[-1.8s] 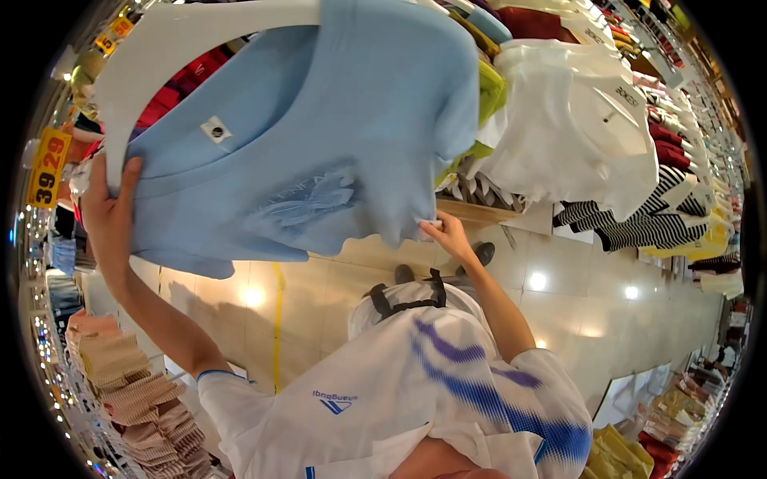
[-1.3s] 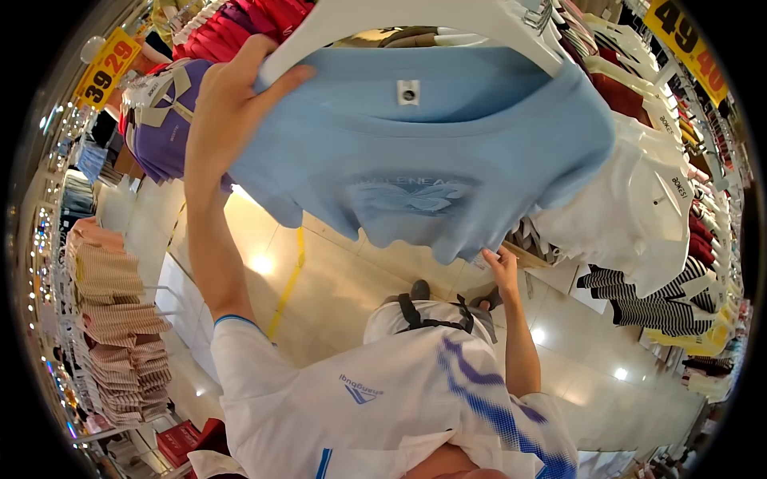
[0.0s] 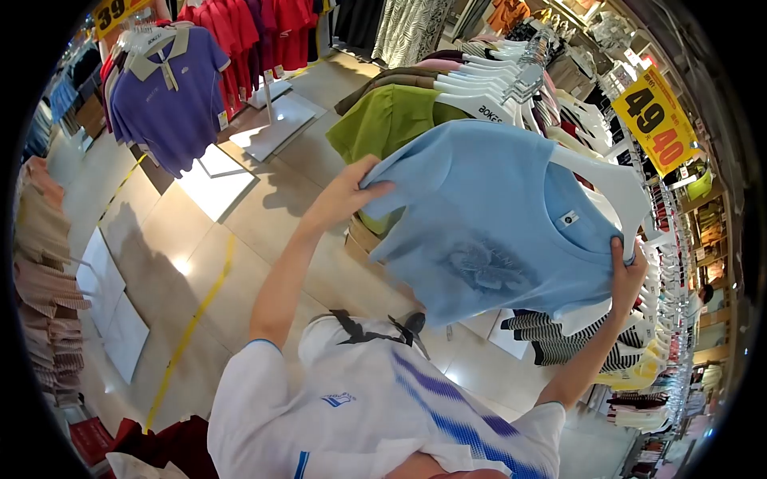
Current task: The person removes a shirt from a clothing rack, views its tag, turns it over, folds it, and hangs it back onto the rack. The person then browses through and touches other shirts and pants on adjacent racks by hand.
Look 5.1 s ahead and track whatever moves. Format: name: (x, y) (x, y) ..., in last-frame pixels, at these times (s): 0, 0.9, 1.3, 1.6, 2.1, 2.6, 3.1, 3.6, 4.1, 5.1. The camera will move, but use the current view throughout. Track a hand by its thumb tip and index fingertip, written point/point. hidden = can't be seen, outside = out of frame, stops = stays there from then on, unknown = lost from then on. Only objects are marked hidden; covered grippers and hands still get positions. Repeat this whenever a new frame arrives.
light blue butterfly T-shirt on white hanger: (491, 234) (491, 214) (522, 227) (523, 218) (508, 217) (508, 217) (486, 222) (433, 272) (436, 303) (344, 215)
left hand: (394, 188)/(388, 177) (392, 220)/(398, 188) (370, 238)/(375, 231) (361, 236)/(362, 234) (327, 212)/(340, 210) (373, 222)/(376, 222) (359, 250)/(356, 253) (369, 235)/(351, 216) (386, 272)/(387, 259) (347, 261)/(329, 229)
right hand: (617, 237)/(619, 233) (635, 225)/(633, 232) (666, 240)/(666, 241) (666, 239)/(667, 243) (660, 233)/(661, 238) (651, 232)/(656, 240) (611, 238)/(613, 249) (498, 261)/(510, 254) (491, 283)/(502, 277) (315, 316)/(331, 278)

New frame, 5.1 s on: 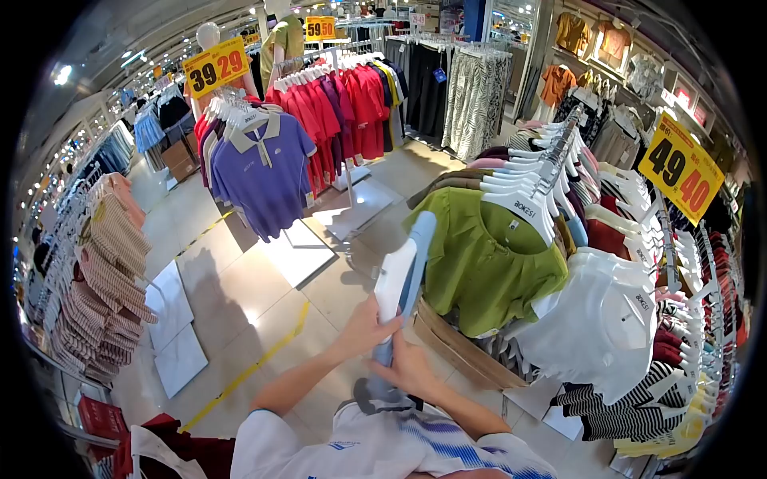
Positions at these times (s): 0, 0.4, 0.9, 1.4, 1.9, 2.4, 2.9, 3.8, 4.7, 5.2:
light blue butterfly T-shirt on white hanger: (405, 287) (402, 345) (421, 395) (454, 347) (460, 317) (470, 271) (482, 290) (472, 288) stops
left hand: (404, 319)/(394, 297) (357, 351)/(372, 337) (377, 382)/(402, 375) (411, 350)/(409, 346) (450, 255)/(452, 267) (527, 245)/(528, 248) (427, 298)/(416, 282) (406, 344)/(407, 348) (418, 340)/(423, 326) (414, 296)/(420, 286)
right hand: (375, 357)/(391, 332) (468, 331)/(491, 305) (489, 418)/(486, 394) (524, 347)/(540, 333) (463, 368)/(479, 335) (555, 283)/(564, 279) (558, 279)/(564, 278) (451, 360)/(468, 340) (437, 349)/(450, 352) (470, 303)/(473, 293)

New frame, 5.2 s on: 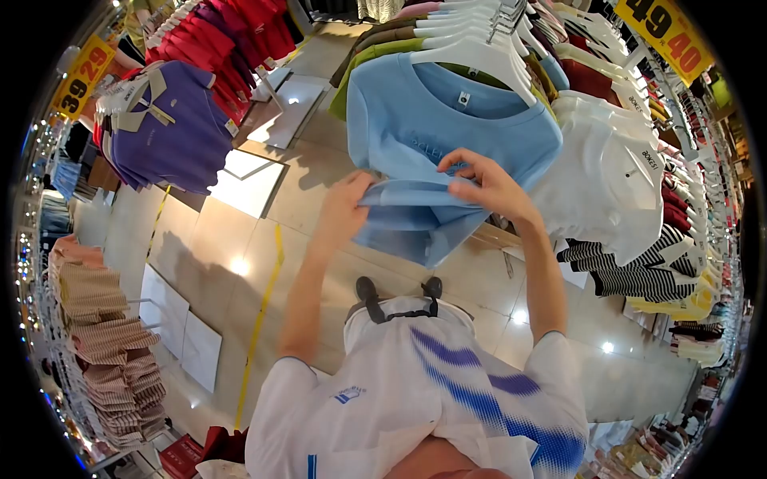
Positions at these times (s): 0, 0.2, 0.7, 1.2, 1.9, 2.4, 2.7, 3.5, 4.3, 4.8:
light blue butterfly T-shirt on white hanger: (437, 162) (436, 162) (430, 166) (431, 152) (431, 146) (430, 146) (434, 148) (431, 152) (415, 158) (456, 179)
left hand: (372, 196)/(375, 181) (369, 186)/(377, 176) (401, 166)/(390, 134) (379, 139)/(383, 121) (405, 135)/(392, 106) (416, 98)/(423, 91) (406, 83)/(409, 76) (376, 86)/(379, 79) (328, 100)/(341, 95) (440, 213)/(441, 159)
right hand: (449, 187)/(447, 172) (454, 183)/(449, 170) (440, 156)/(430, 136) (462, 139)/(447, 127) (466, 137)/(474, 130) (471, 166)/(467, 148) (487, 179)/(480, 162) (511, 192)/(505, 179) (493, 232)/(494, 215) (495, 218)/(480, 219)

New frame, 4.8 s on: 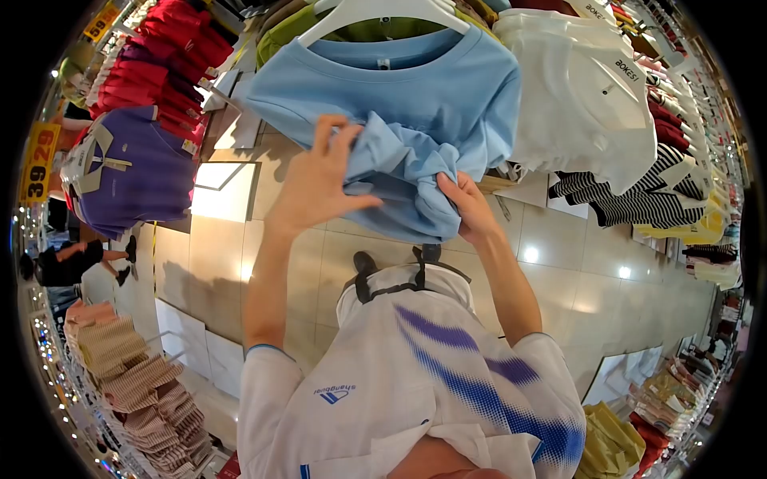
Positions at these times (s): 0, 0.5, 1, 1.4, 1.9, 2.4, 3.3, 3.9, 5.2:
light blue butterfly T-shirt on white hanger: (395, 138) (406, 138) (395, 138) (391, 138) (415, 133) (410, 133) (403, 131) (399, 117) (365, 103)
left hand: (371, 185)/(353, 125) (393, 191)/(401, 143) (363, 146)/(361, 121) (295, 157)/(281, 146) (313, 193)/(336, 183) (298, 209)/(318, 187) (309, 216)/(311, 223) (335, 220)/(336, 225) (273, 239)/(277, 242)
right hand: (442, 173)/(426, 178) (426, 209)/(406, 179) (440, 178)/(424, 167) (507, 152)/(485, 140) unknown

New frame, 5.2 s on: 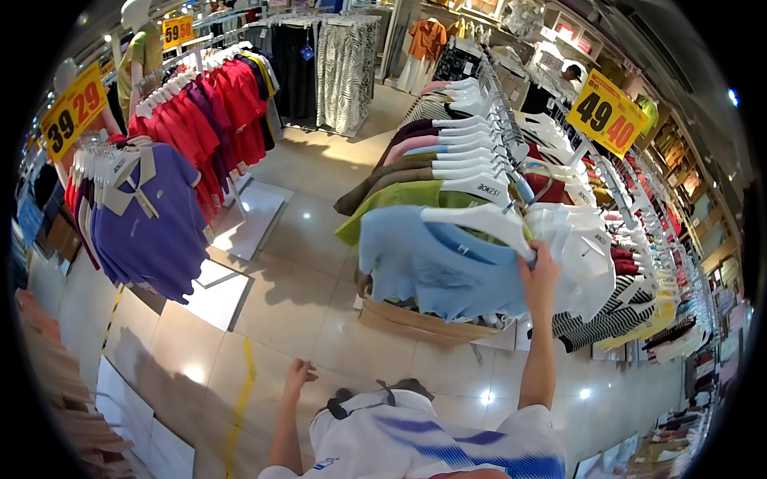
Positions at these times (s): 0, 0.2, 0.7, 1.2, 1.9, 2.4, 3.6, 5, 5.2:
light blue butterfly T-shirt on white hanger: (437, 266) (397, 288) (292, 283) (277, 217) (316, 153) (342, 160) (328, 155) (357, 112) (384, 143)
dark purple shirt on white hanger: (401, 134) (401, 134) (401, 134) (401, 134) (401, 134) (401, 134) (423, 159) (427, 134) (424, 139)
dark purple shirt on white hanger: (407, 139) (407, 139) (407, 139) (407, 139) (407, 139) (407, 139) (422, 172) (424, 138) (423, 143)
pink shirt on white hanger: (410, 146) (410, 146) (410, 146) (410, 146) (410, 146) (410, 146) (410, 146) (406, 130) (406, 136)
left hand: (309, 362)/(310, 365) (282, 318)/(285, 320) (243, 252)/(233, 246) (248, 178)/(252, 173) (290, 110)/(298, 108) (321, 126)/(329, 123) (460, 123)/(469, 135) (473, 104)/(473, 116) (474, 108)/(476, 118)
right hand: (523, 254)/(532, 244) (456, 278)/(464, 265) (314, 236)/(313, 220) (306, 166)/(305, 151) (334, 125)/(347, 110) (335, 118)/(348, 126) (325, 120)/(331, 129) (384, 75)/(392, 83) (424, 108)/(433, 120)

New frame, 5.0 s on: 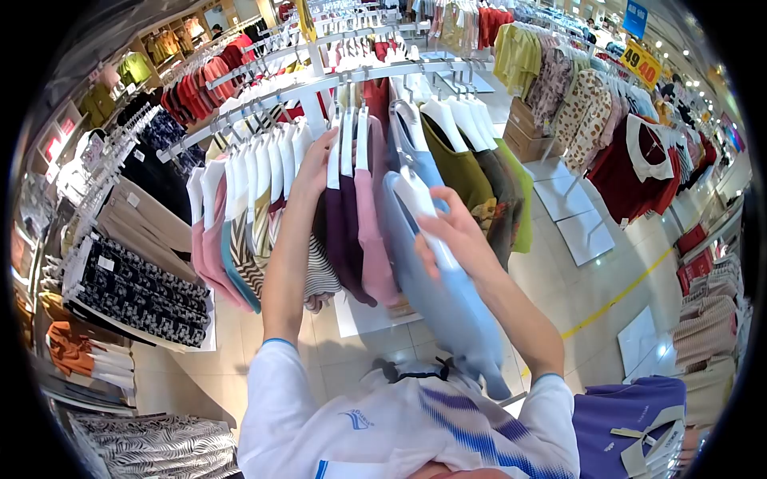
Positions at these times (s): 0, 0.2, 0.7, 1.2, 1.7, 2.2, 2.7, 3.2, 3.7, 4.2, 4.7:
light blue butterfly T-shirt on white hanger: (441, 287) (419, 256) (405, 206) (412, 219) (426, 220) (429, 221) (421, 213) stops
dark purple shirt on white hanger: (336, 228) (340, 234) (350, 229) (357, 229) (371, 226) (378, 228) (361, 212) stops
dark purple shirt on white hanger: (351, 225) (356, 227) (364, 216) (371, 222) (389, 213) (397, 215) (385, 211) stops
pink shirt on white hanger: (374, 239) (378, 239) (378, 214) (389, 232) (408, 226) (415, 222) (406, 220) stops
left hand: (335, 126)/(351, 131) (337, 129)/(351, 130) (341, 130)/(354, 130) (351, 131)/(362, 134) (370, 140)/(366, 138) (374, 142)/(364, 143) (303, 281)/(277, 272) (347, 278)/(325, 257) (264, 273)/(251, 266) (256, 273)/(234, 259) (255, 272)/(237, 261)
right hand: (423, 218)/(429, 201) (397, 175)/(408, 165) (382, 111)/(394, 100) (389, 132)/(399, 123) (399, 169)/(402, 138) (409, 175)/(408, 150) (431, 330)/(428, 326) (302, 229)/(317, 195) (310, 230)/(323, 205) (277, 251)/(262, 230) (300, 252)/(285, 231)

